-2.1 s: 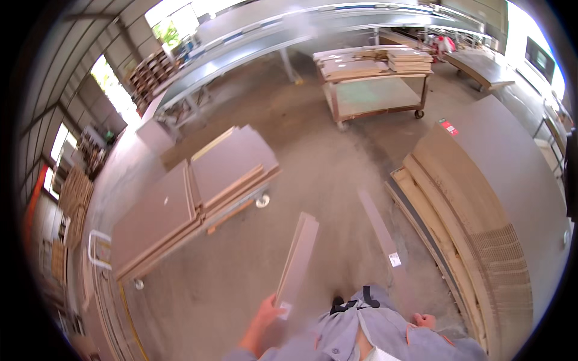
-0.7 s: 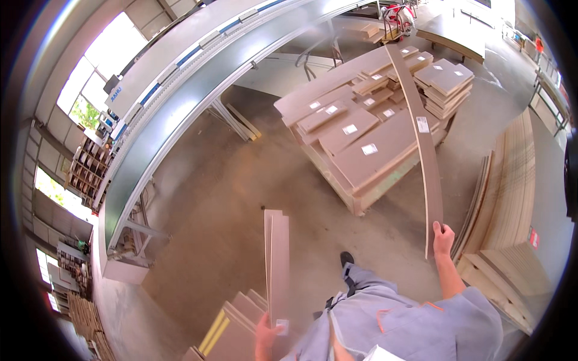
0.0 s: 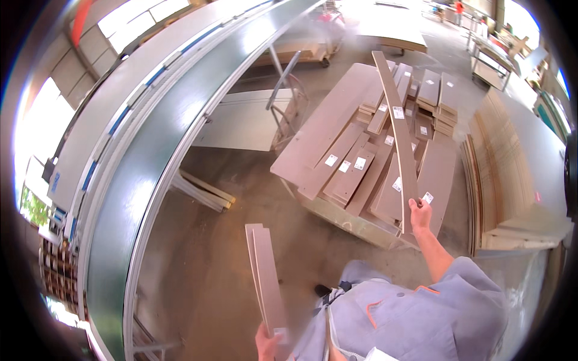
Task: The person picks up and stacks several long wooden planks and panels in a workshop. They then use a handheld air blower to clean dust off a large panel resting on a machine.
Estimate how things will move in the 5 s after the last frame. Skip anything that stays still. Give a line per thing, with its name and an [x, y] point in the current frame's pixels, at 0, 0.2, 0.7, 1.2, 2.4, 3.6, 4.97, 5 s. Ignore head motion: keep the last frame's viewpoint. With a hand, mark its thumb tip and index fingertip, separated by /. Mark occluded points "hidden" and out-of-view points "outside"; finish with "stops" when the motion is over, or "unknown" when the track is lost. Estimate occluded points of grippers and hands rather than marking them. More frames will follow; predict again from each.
long narrow labeled plank: [401, 128] [389, 120] [342, 91] [357, 88] [361, 78] [381, 85] [346, 61] [346, 61]
shorter labeled brown plank: [269, 282] [241, 237] [231, 161] [241, 130] [252, 117] [270, 120] [277, 44] [277, 41]
longer labeled brown plank: [257, 275] [234, 235] [227, 167] [242, 134] [253, 121] [266, 121] [278, 25] [274, 27]
left hand: [281, 334]/[272, 318] [245, 299]/[239, 282] [213, 217]/[216, 206] [213, 171]/[219, 161] [220, 152]/[228, 145] [235, 149]/[241, 145] [273, 71]/[272, 62] [275, 67]/[273, 58]
right hand: [411, 200]/[414, 200] [400, 197]/[406, 197] [350, 157]/[355, 161] [361, 171]/[366, 174] [371, 143]/[372, 150] [392, 124]/[393, 129] [258, 114]/[278, 99] [260, 113]/[280, 97]

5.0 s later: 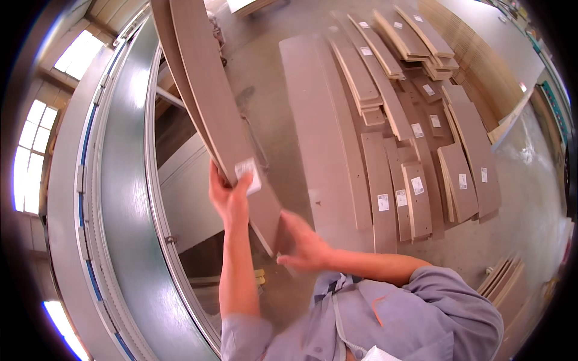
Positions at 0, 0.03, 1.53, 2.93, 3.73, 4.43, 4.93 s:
shorter labeled brown plank: [221, 117] [220, 114] [388, 204] [358, 59] [362, 59] hidden hidden
longer labeled brown plank: [180, 68] [175, 78] [274, 179] [287, 143] [351, 87] [359, 65] [359, 67]
left hand: [247, 171]/[224, 150] [246, 162]/[221, 142] [253, 158]/[258, 155] [307, 199]/[307, 195] [355, 115]/[350, 111] [303, 276]/[302, 277] [306, 293]/[308, 296]
right hand: [284, 250]/[292, 206] [282, 245]/[295, 202] [391, 284]/[410, 264] [360, 94]/[378, 79] [375, 175]/[386, 145] [369, 110]/[379, 92] [362, 97]/[374, 76]

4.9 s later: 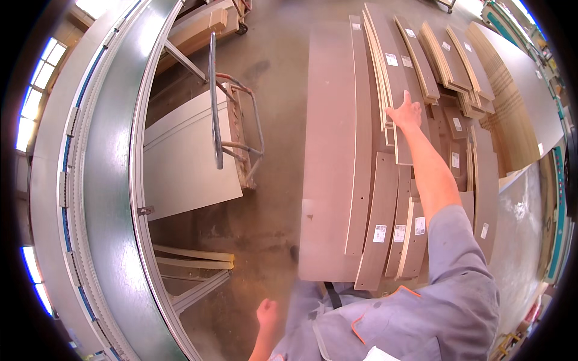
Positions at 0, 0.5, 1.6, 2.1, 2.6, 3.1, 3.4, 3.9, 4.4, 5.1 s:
longer labeled brown plank: [396, 78] [401, 78] [396, 76] [393, 73] [390, 67] [392, 67] [394, 62] [393, 65] [397, 78] [397, 78]
left hand: [274, 302]/[275, 305] [277, 284]/[275, 281] [311, 181]/[312, 183] [368, 74]/[377, 87] [375, 78]/[384, 87] [387, 57]/[376, 63] [396, 63]/[378, 58] [392, 73]/[378, 72] [339, 221]/[347, 211] outside
right hand: [389, 111]/[408, 92] [400, 112]/[415, 94] [391, 108]/[414, 88] [390, 110]/[411, 90] [388, 109]/[410, 88] [387, 108]/[409, 89] [387, 105]/[406, 87] [383, 102]/[404, 85] [343, 264]/[365, 260] [364, 353]/[375, 349]

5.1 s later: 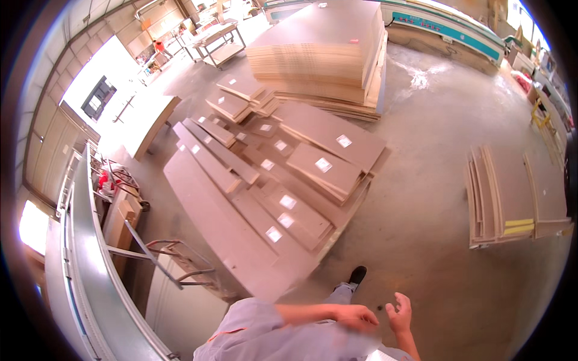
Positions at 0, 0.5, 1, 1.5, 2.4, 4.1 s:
left hand: [367, 332]/[376, 326] [485, 209]/[491, 212] [501, 113]/[500, 112] [482, 51]/[490, 54] [482, 29]/[488, 31] [472, 35]/[471, 35]
right hand: [388, 308]/[397, 295] [456, 274]/[458, 273] [482, 159]/[482, 161] [482, 153]/[482, 158] [486, 81]/[486, 83] [491, 53]/[491, 55]

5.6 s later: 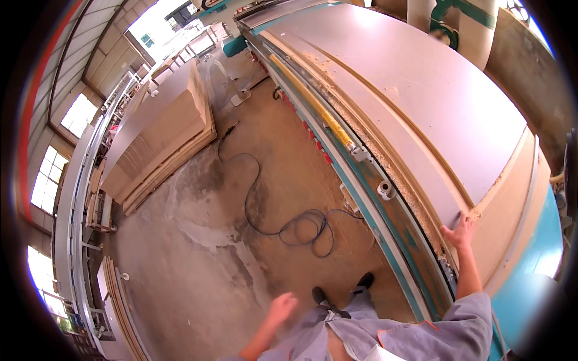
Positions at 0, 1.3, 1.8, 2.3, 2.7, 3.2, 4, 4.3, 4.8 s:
very long laminated board strip: [384, 113] [343, 151] [275, 166] [238, 194] [233, 231] [157, 198] [126, 200] [116, 202] [109, 195]
left hand: [292, 302]/[291, 301] [355, 311]/[348, 280] [249, 310]/[237, 295] [173, 315]/[168, 311] [137, 310]/[142, 311] [119, 302]/[119, 302] [105, 264]/[106, 265] [97, 256]/[98, 257] [97, 247]/[100, 250]
right hand: [446, 229]/[464, 209] [386, 280]/[365, 279] [249, 306]/[259, 288] [210, 179]/[211, 182] [195, 146]/[199, 147] [118, 192]/[118, 194] [91, 210]/[91, 212] [88, 215]/[89, 217] [88, 216]/[88, 217]

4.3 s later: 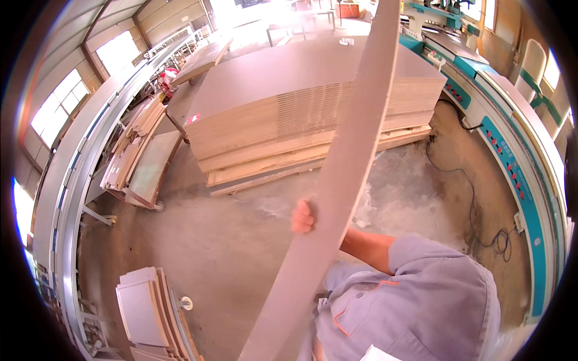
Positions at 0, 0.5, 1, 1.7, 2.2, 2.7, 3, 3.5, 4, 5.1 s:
very long laminated board strip: [341, 179] [243, 143] [219, 101] [228, 92] [231, 90] [229, 85] [229, 76] [234, 80] [241, 92] [385, 37]
left hand: [254, 337]/[247, 334] [199, 284]/[200, 289] [196, 221]/[189, 217] [205, 175]/[207, 171] [207, 175]/[210, 170] [206, 175]/[209, 173] [203, 172]/[210, 173] [204, 172]/[209, 175] [206, 173]/[209, 171] [325, 134]/[326, 135]
right hand: [321, 205]/[313, 213] [207, 191]/[200, 194] [206, 115]/[196, 116] [201, 115]/[208, 110] [210, 101]/[214, 103] [208, 92]/[214, 93] [211, 81]/[213, 89] [207, 113]/[210, 119] [204, 166]/[205, 162] [364, 106]/[367, 99]

